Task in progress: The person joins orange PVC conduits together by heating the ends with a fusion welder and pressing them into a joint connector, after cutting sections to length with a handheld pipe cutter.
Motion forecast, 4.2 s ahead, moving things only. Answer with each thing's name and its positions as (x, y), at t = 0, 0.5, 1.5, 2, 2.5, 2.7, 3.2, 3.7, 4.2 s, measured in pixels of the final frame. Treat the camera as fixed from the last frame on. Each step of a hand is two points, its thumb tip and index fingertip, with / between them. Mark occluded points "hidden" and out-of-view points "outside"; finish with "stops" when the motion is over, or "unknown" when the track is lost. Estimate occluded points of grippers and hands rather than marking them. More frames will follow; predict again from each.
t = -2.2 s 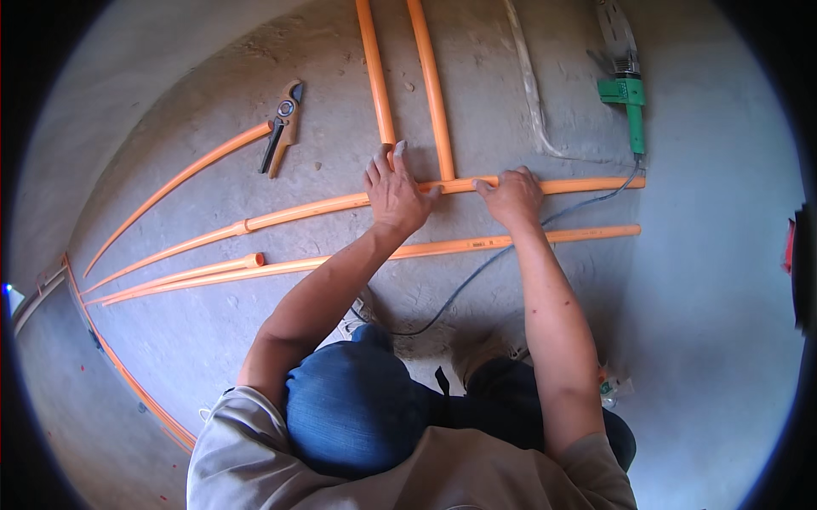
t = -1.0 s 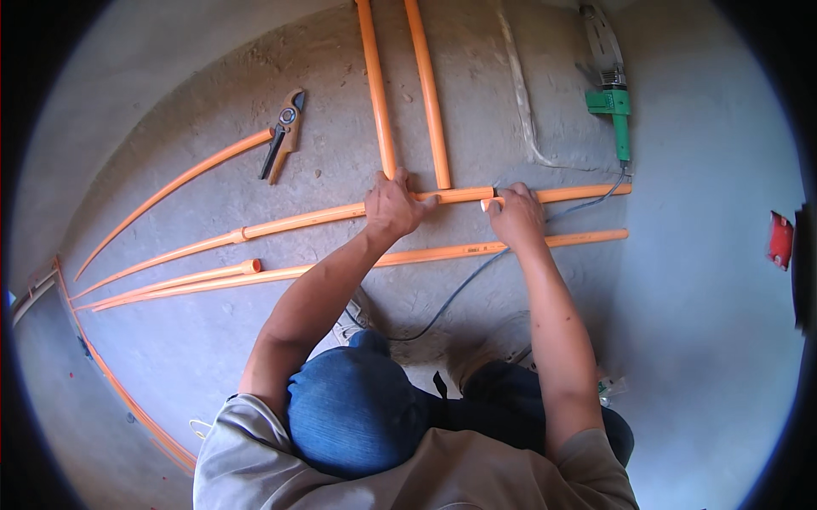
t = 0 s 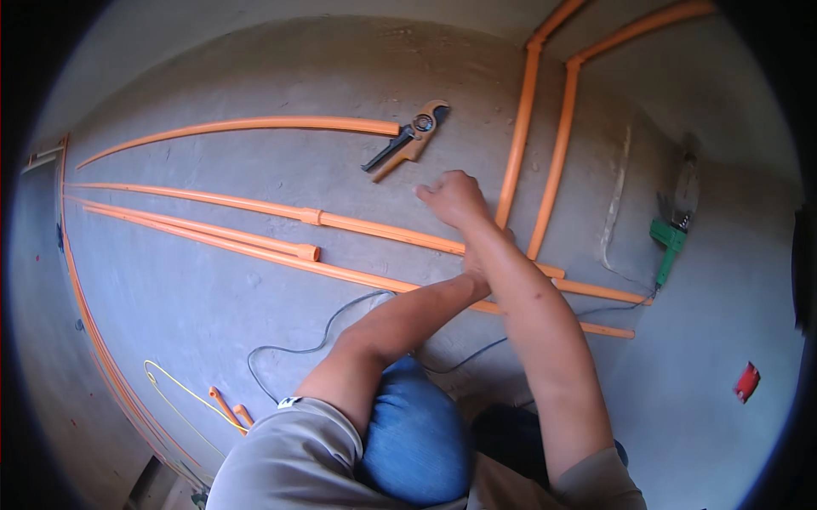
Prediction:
orange and black pipe cutter: (410, 139) (455, 157) (580, 308) (530, 308) (520, 309) (521, 308) (522, 303) stops
left hand: (530, 272)/(521, 250) (549, 281)/(538, 259) (531, 267)/(513, 242) stops
right hand: (441, 196)/(459, 195) (446, 163)/(458, 177) (592, 309)/(576, 318) (526, 330)/(530, 324) (514, 322)/(513, 320) (513, 318)/(513, 317) (514, 313)/(515, 312) (519, 308)/(515, 309) (514, 310)/(508, 306)

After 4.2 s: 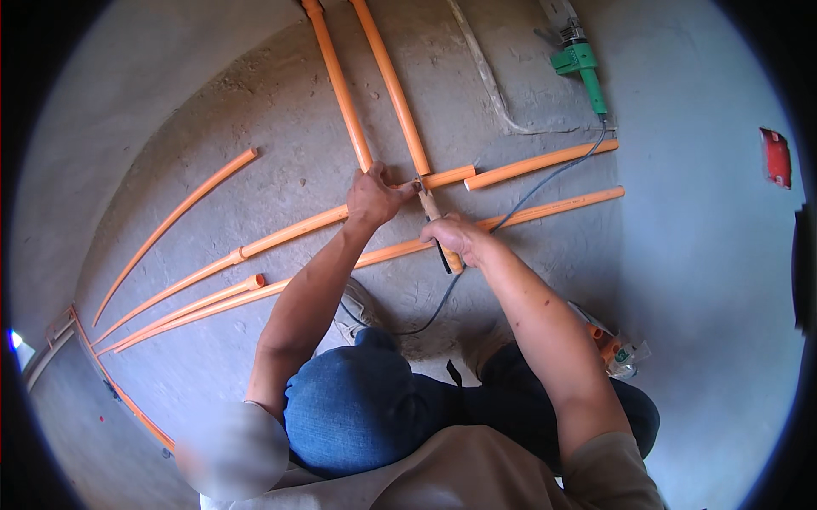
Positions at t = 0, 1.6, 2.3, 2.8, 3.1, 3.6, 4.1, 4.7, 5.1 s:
orange and black pipe cutter: (435, 221) (454, 234) (328, 141) (248, 119) (239, 118) stops
short orange pipe offcut: hidden (453, 136) (460, 130) (465, 125) (373, 142) (237, 178) stops
left hand: (420, 185)/(385, 181) (415, 188)/(385, 171) (324, 159)/(325, 170) (247, 139)/(238, 135) (290, 152)/(273, 135) (412, 201)/(408, 173) (413, 198)/(418, 177) (413, 194)/(418, 179) (417, 192)/(417, 179)
right hand: (422, 237)/(427, 236) (455, 250)/(456, 251) (422, 125)/(434, 129) (462, 124)/(481, 129) (386, 132)/(395, 128) (423, 157)/(436, 158) stops

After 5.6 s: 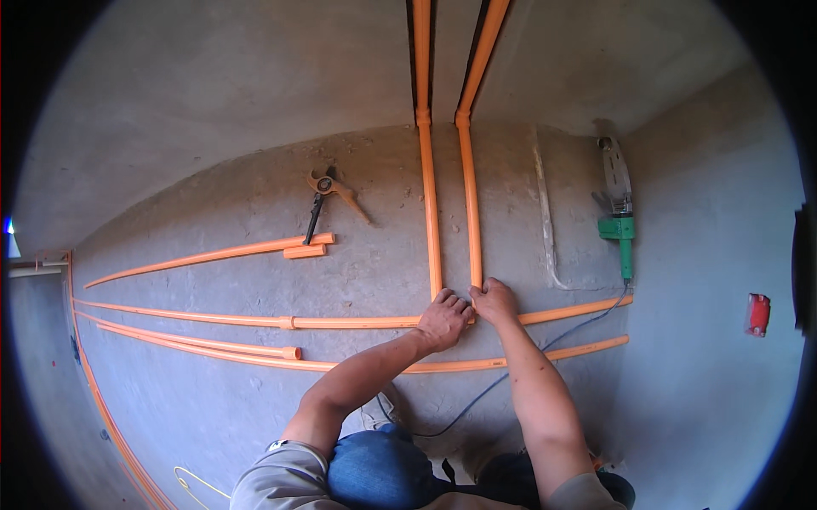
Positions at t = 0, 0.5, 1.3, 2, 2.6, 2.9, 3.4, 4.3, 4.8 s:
left hand: (464, 318)/(468, 308) (463, 318)/(467, 309) (462, 316)/(467, 307) (437, 317)/(436, 293) (434, 333)/(429, 300) (433, 333)/(428, 302) (435, 333)/(428, 301) (423, 316)/(411, 285) (464, 271)/(464, 239)
right hand: (470, 285)/(484, 290) (470, 284)/(483, 290) (468, 280)/(484, 288) (472, 276)/(487, 285) (478, 290)/(488, 293) (477, 291)/(488, 296) (509, 298)/(513, 293) outside (522, 485)/(537, 459)

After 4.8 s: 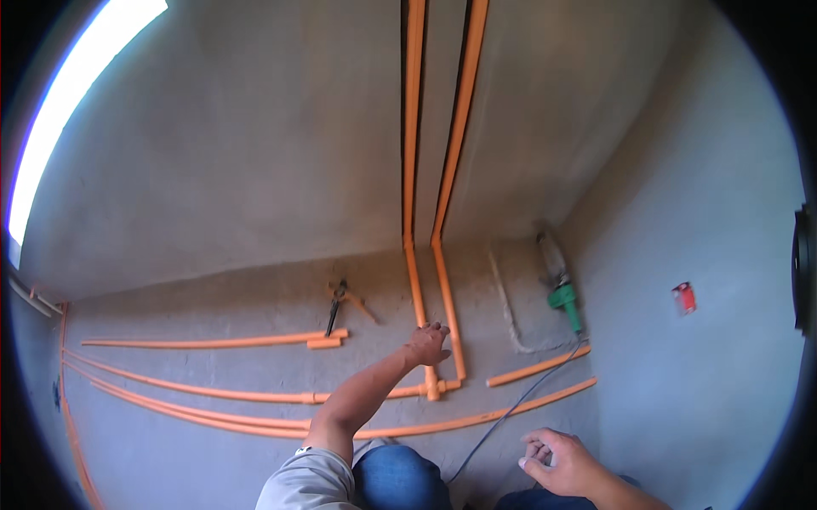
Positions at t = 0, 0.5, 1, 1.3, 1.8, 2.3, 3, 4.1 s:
left hand: (446, 347)/(443, 324) (466, 282)/(455, 268) (413, 283)/(410, 279) (392, 294)/(386, 286) (457, 329)/(441, 327) (460, 346)/(444, 346) (456, 344)/(441, 350) (453, 333)/(446, 327)
right hand: (520, 459)/(525, 439) (491, 458)/(488, 436) (530, 475)/(529, 451) (527, 473)/(524, 449) (524, 455)/(523, 433) (520, 445)/(515, 423) (532, 450)/(525, 422) (538, 447)/(525, 427)

